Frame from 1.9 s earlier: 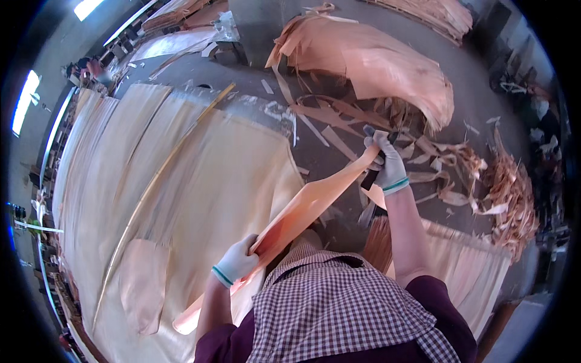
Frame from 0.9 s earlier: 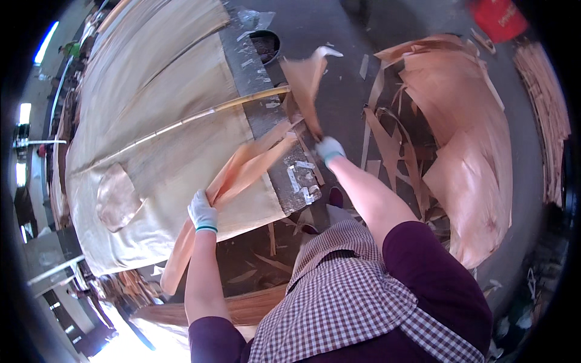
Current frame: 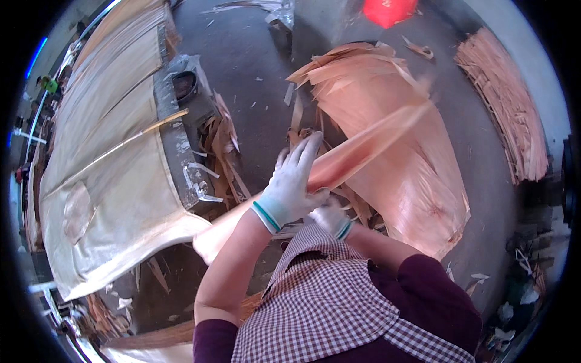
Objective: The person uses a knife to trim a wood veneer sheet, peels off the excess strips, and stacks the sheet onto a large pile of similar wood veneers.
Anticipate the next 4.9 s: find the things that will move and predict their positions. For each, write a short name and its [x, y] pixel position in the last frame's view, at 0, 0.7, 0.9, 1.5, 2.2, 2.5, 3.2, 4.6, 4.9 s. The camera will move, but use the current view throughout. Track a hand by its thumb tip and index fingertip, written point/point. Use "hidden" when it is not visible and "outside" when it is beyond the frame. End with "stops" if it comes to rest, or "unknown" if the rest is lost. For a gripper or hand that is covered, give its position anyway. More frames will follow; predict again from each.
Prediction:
long reddish veneer strip: [338, 165] [383, 113] [383, 113] hidden hidden hidden hidden hidden hidden
dark knife: hidden [289, 136] [215, 154] [156, 188] [76, 241] [77, 242] [71, 240] [86, 246] [92, 247]
white tape strip: hidden hidden [221, 169] [156, 199] [81, 250] [74, 243] [67, 230] [83, 241] [90, 244]
left hand: [321, 186]/[317, 137] [281, 254]/[274, 246] [250, 266]/[243, 260] [160, 294]/[157, 287] [74, 249]/[74, 247] [71, 241]/[72, 238] [64, 223]/[62, 220] [80, 240]/[76, 229] [88, 258]/[87, 245]
right hand: [305, 203]/[299, 196] [281, 144]/[278, 145] [211, 163]/[210, 157] [154, 199]/[161, 191] [77, 248]/[78, 249] [76, 247]/[80, 248] [67, 238]/[69, 239] [83, 243]/[84, 245] [90, 251]/[93, 255]

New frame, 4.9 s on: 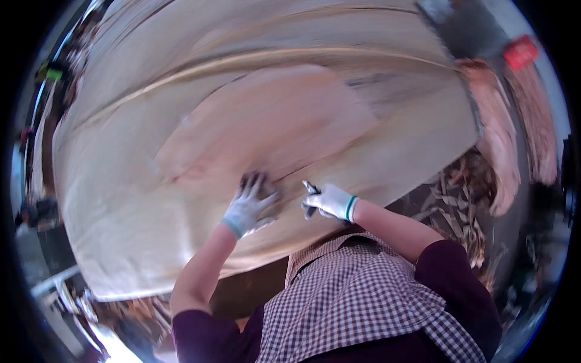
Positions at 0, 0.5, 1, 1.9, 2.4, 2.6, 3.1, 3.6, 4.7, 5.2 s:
dark knife: [313, 191] [476, 145] [480, 139] [486, 138] [457, 130] [426, 146] [401, 162] [403, 140] [367, 90] [296, 81]
white tape strip: hidden hidden [471, 139] [479, 135] [446, 124] [401, 138] [374, 144] [381, 144] [357, 95] [267, 67]
left hand: [275, 219]/[278, 192] [384, 156]/[385, 131] unknown
right hand: [306, 201]/[307, 207] [473, 140]/[470, 141] [477, 137]/[475, 140] [481, 140]/[479, 140] [454, 137]/[450, 138] [423, 156]/[420, 157] [391, 163]/[390, 168] [399, 147]/[398, 150] [357, 93]/[361, 101] [272, 68]/[277, 78]

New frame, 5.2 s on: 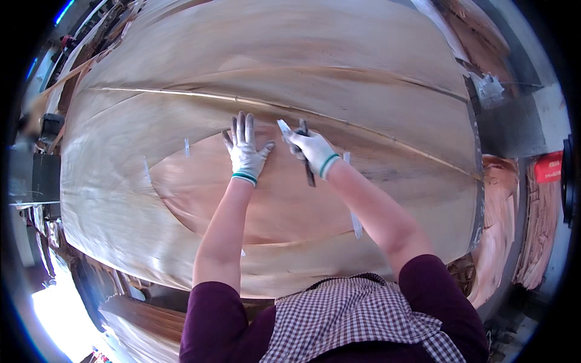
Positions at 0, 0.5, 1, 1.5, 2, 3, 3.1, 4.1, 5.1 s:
dark knife: [307, 154] [297, 161] [296, 157] [318, 145] [421, 224] [410, 230] [410, 231] [410, 229] [433, 279]
white tape strip: [284, 128] [271, 134] [272, 131] [288, 128] [422, 195] [410, 201] [410, 201] [411, 200] [417, 270]
left hand: [268, 141]/[251, 115] [268, 142]/[259, 111] [268, 143]/[261, 112] [269, 140]/[259, 110] [294, 162]/[302, 148] [342, 197]/[345, 178] [342, 189]/[343, 170] [343, 170]/[340, 148] [413, 264]/[415, 255]
right hand: [288, 132]/[290, 143] [282, 142]/[281, 145] [281, 133]/[281, 142] [300, 132]/[302, 136] [425, 202]/[422, 203] [410, 213]/[407, 215] [410, 213]/[407, 215] [412, 213]/[409, 216] [426, 280]/[430, 274]

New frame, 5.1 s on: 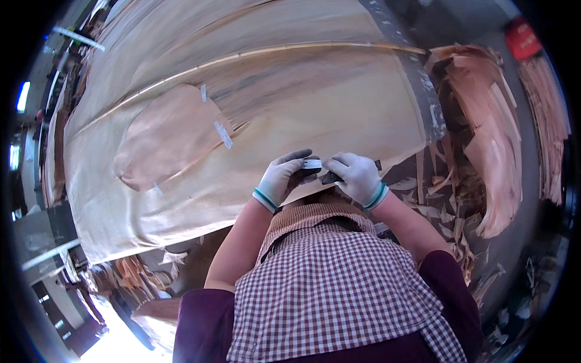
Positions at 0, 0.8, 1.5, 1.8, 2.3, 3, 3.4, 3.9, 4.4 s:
dark knife: [345, 173] [443, 193] hidden hidden hidden [421, 60] [414, 58] [434, 49] [438, 38]
white tape strip: [311, 164] [429, 173] [470, 195] hidden hidden hidden hidden hidden hidden
white tape strip: hidden hidden hidden hidden hidden hidden [417, 104] [433, 96] [443, 47]
left hand: [300, 157]/[309, 150] [424, 167]/[428, 156] [456, 158]/[449, 150] [468, 138]/[463, 133] [446, 88]/[439, 85] [416, 96]/[414, 100] [421, 99]/[416, 102] [443, 98]/[440, 97] [448, 54]/[444, 54]
right hand: [336, 177]/[329, 165] [432, 186]/[436, 184] [469, 240]/[474, 236] [481, 188]/[480, 187] [472, 104]/[469, 101] [419, 61]/[417, 64] [416, 62]/[412, 64] [434, 50]/[433, 54] [446, 43]/[441, 45]

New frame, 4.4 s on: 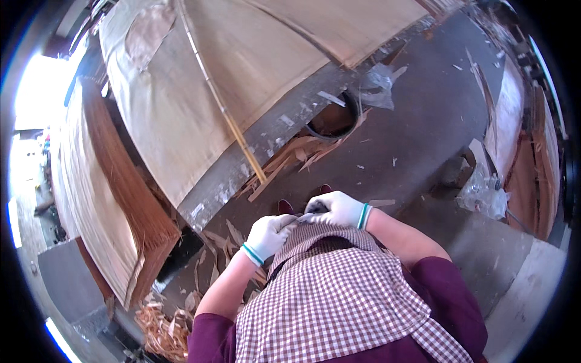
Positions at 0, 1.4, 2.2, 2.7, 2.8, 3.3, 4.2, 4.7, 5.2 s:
dark knife: [318, 208] [247, 224] [118, 185] [124, 114] [128, 107] [151, 31] [163, 21] [143, 29] [132, 76]
white tape strip: [304, 218] [240, 232] [150, 146] [120, 107] [127, 98] [154, 22] [162, 19] [148, 41] [135, 65]
left hand: [294, 226]/[297, 221] [236, 241]/[240, 229] [127, 194]/[129, 186] [120, 106]/[126, 100] [127, 92]/[135, 87] [171, 23]/[176, 14] [158, 17]/[162, 9] [137, 38]/[139, 30] [132, 48]/[135, 36]
right hand: [311, 221]/[308, 214] [242, 230]/[245, 224] [115, 190]/[120, 183] [117, 117]/[122, 114] [123, 107]/[126, 107] [153, 21]/[154, 26] [160, 20]/[164, 22] [139, 31]/[142, 33] [132, 67]/[134, 69]

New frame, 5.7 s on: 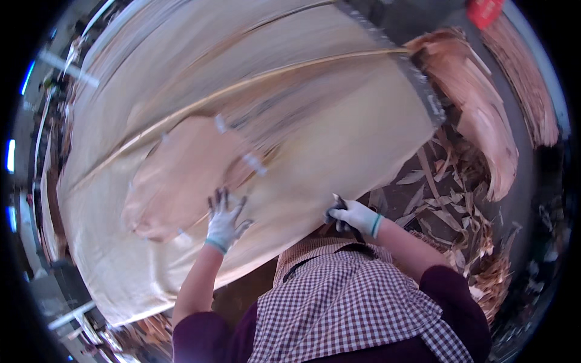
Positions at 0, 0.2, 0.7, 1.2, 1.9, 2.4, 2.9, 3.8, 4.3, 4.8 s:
dark knife: [348, 219] [395, 206] [448, 176] [438, 84] [394, 38] outside [408, 23] [443, 80] [512, 185] hidden
long bamboo stick: [222, 91] [222, 91] [222, 91] [222, 91] [334, 28] outside [360, 23] [446, 86] [516, 186] [524, 258]
large pale veneer sheet: [250, 163] [250, 163] [250, 163] [250, 163] [250, 163] [305, 50] [361, 40] [398, 72] [505, 217] [484, 294]
left hand: [247, 222]/[241, 196] [272, 196]/[258, 172] [342, 131]/[324, 115] [340, 143]/[328, 124] [369, 61]/[354, 56] [341, 29]/[335, 33] [350, 2]/[344, 2] [416, 83]/[411, 117] [514, 207]/[512, 212] [515, 279]/[512, 285]
right hand: [331, 212]/[328, 216] [388, 204]/[382, 209] [445, 173]/[442, 176] [437, 85]/[433, 84] [398, 39]/[393, 40] outside [410, 26]/[409, 25] [451, 89]/[450, 87] [516, 182]/[511, 188] [424, 165]/[424, 176]

